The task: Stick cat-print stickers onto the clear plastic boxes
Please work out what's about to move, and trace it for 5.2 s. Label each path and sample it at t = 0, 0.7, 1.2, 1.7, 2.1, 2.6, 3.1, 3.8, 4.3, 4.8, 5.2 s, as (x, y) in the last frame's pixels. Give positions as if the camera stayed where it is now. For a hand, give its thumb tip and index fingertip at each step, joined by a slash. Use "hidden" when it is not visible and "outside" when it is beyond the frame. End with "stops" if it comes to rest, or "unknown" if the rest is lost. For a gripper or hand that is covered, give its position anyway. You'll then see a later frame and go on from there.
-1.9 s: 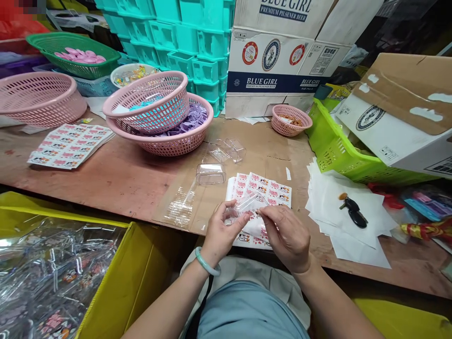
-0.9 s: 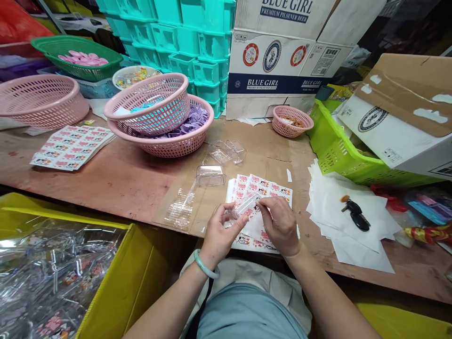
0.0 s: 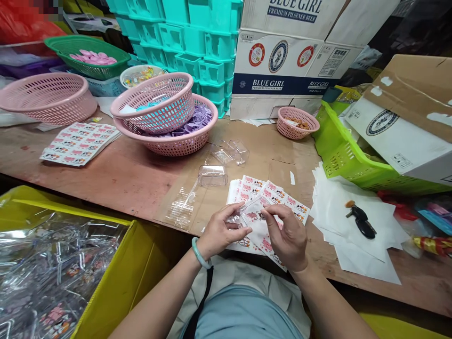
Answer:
cat-print sticker: (256, 215) (268, 208) (260, 215) (258, 215) (258, 215) (258, 215) (258, 216) (263, 213) (258, 214) stops
right hand: (266, 214)/(265, 211) (278, 195)/(279, 197) (269, 203)/(272, 206) (267, 202)/(270, 205) (267, 202)/(269, 205) (266, 203)/(268, 206) (267, 204)/(268, 207) (272, 202)/(274, 205) (267, 201)/(268, 204) stops

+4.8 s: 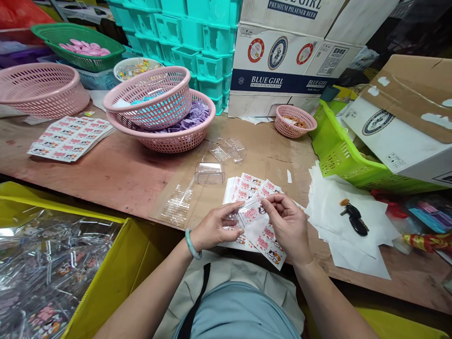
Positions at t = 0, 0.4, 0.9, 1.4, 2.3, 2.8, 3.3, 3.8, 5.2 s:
clear plastic box: (248, 212) (247, 212) (247, 212) (247, 208) (249, 208) (257, 209) (252, 219) (244, 222) (245, 241)
cat-print sticker: (254, 213) (254, 213) (254, 213) (253, 212) (253, 213) (260, 210) (257, 223) (245, 226) (247, 244)
left hand: (242, 233)/(246, 205) (242, 233)/(247, 205) (241, 233)/(246, 205) (246, 213)/(246, 205) (251, 216)/(249, 209) (251, 218)/(250, 214) (254, 228)/(253, 205) (250, 240)/(249, 205) (247, 261)/(254, 225)
right hand: (263, 200)/(265, 203) (264, 202)/(264, 204) (264, 202)/(264, 204) (263, 202)/(263, 204) (264, 204)/(264, 206) (258, 206)/(270, 186) (275, 199)/(262, 198) (266, 208)/(254, 206) (270, 249)/(270, 238)

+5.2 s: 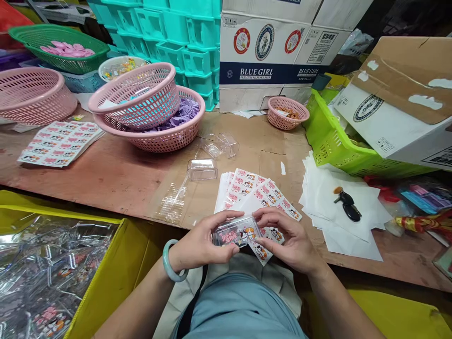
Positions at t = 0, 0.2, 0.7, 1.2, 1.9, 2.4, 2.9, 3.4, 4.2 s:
clear plastic box: (236, 233) (235, 231) (233, 232) (234, 239) (239, 211) (235, 211) (235, 211) stops
cat-print sticker: (237, 235) (236, 234) (235, 232) (235, 241) (244, 216) (239, 215) (236, 216) (237, 215) (237, 211)
left hand: (237, 251)/(244, 217) (235, 248)/(242, 214) (238, 244)/(241, 220) (233, 255)/(242, 226) (242, 222)/(239, 193) (238, 219)/(234, 195) (237, 218)/(233, 194) stops
right hand: (260, 238)/(259, 228) (258, 236)/(258, 224) (261, 237)/(254, 240) (257, 243)/(251, 245) (253, 205)/(256, 216) (249, 205)/(251, 216) (245, 216)/(245, 227) (245, 201)/(252, 206) (245, 203)/(245, 212)

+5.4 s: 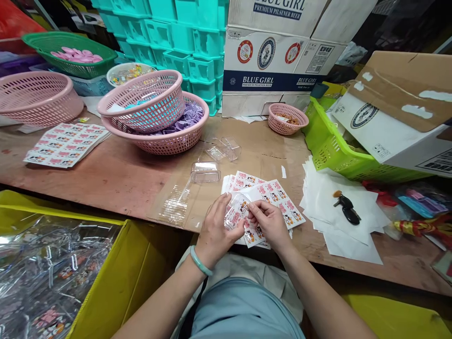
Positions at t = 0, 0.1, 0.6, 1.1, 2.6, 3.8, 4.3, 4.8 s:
clear plastic box: (237, 211) (238, 211) (228, 206) (228, 205) (233, 211) (230, 214) stops
cat-print sticker: (239, 214) (241, 214) (232, 207) (231, 207) (234, 214) (233, 216) (227, 220) (240, 213)
left hand: (240, 219)/(234, 196) (241, 219)/(235, 196) (235, 213)/(227, 194) (233, 213)/(229, 193) (235, 223)/(236, 204) (235, 223)/(231, 201) (237, 226)/(230, 201) (238, 230)/(230, 201)
right hand: (250, 204)/(250, 213) (250, 204)/(251, 213) (250, 205)/(251, 198) (244, 204)/(242, 196) (251, 210)/(240, 211) (242, 210)/(250, 196) (244, 224)/(232, 221) (249, 219)/(242, 214)

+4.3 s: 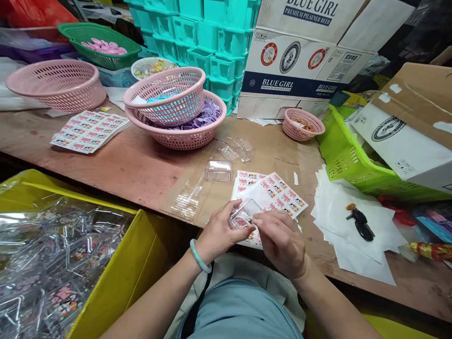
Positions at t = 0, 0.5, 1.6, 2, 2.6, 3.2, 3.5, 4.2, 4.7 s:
clear plastic box: (244, 215) (244, 215) (240, 217) (240, 217) (239, 216) (240, 214) (241, 215) (180, 181) (174, 179)
cat-print sticker: (246, 221) (260, 216) (246, 217) (245, 217) (244, 217) (242, 218) (244, 217) (181, 183) (175, 180)
left hand: (251, 228)/(244, 202) (253, 233)/(243, 203) (242, 244)/(242, 201) (241, 244)/(242, 201) (241, 246)/(243, 200) (242, 223)/(243, 203) (242, 222)/(242, 202) (184, 188)/(182, 169) (259, 188)/(253, 180)
right hand: (261, 227)/(254, 223) (267, 222)/(266, 217) (256, 205)/(260, 202) (254, 205)/(258, 203) (254, 208)/(256, 206) (256, 216)/(247, 210) (259, 206)/(265, 193) (264, 213)/(268, 196) (259, 216)/(252, 209)

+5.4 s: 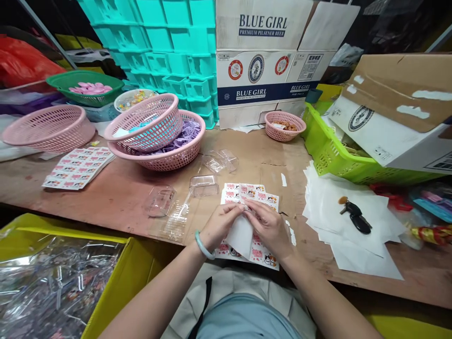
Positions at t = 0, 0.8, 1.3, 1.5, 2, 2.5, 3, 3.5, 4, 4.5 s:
clear plastic box: (205, 186) (205, 186) (205, 186) (205, 186) (205, 186) (205, 186) (201, 186) (220, 210) (228, 215) (226, 217)
cat-print sticker sheet: (254, 227) (254, 227) (255, 227) (255, 227) (256, 230) (256, 210) stops
cat-print sticker: hidden hidden hidden (244, 211) (280, 192) (239, 205) (244, 191) (232, 197) (229, 217) (225, 219)
left hand: (247, 207)/(249, 213) (251, 216)/(251, 215) (247, 217)/(249, 219) (249, 219)/(250, 217) (237, 221)/(233, 211) (228, 207)/(234, 210) (196, 178)/(197, 174) (213, 205)/(219, 193) (215, 218)/(220, 205) (215, 221)/(219, 204)
right hand: (248, 212)/(242, 202) (250, 214)/(242, 207) (247, 218)/(240, 211) (249, 214)/(241, 211) (286, 188)/(281, 186) (246, 206)/(247, 200) (235, 200)/(243, 187) (238, 204)/(233, 184) (235, 214)/(238, 216) (228, 215)/(231, 219)

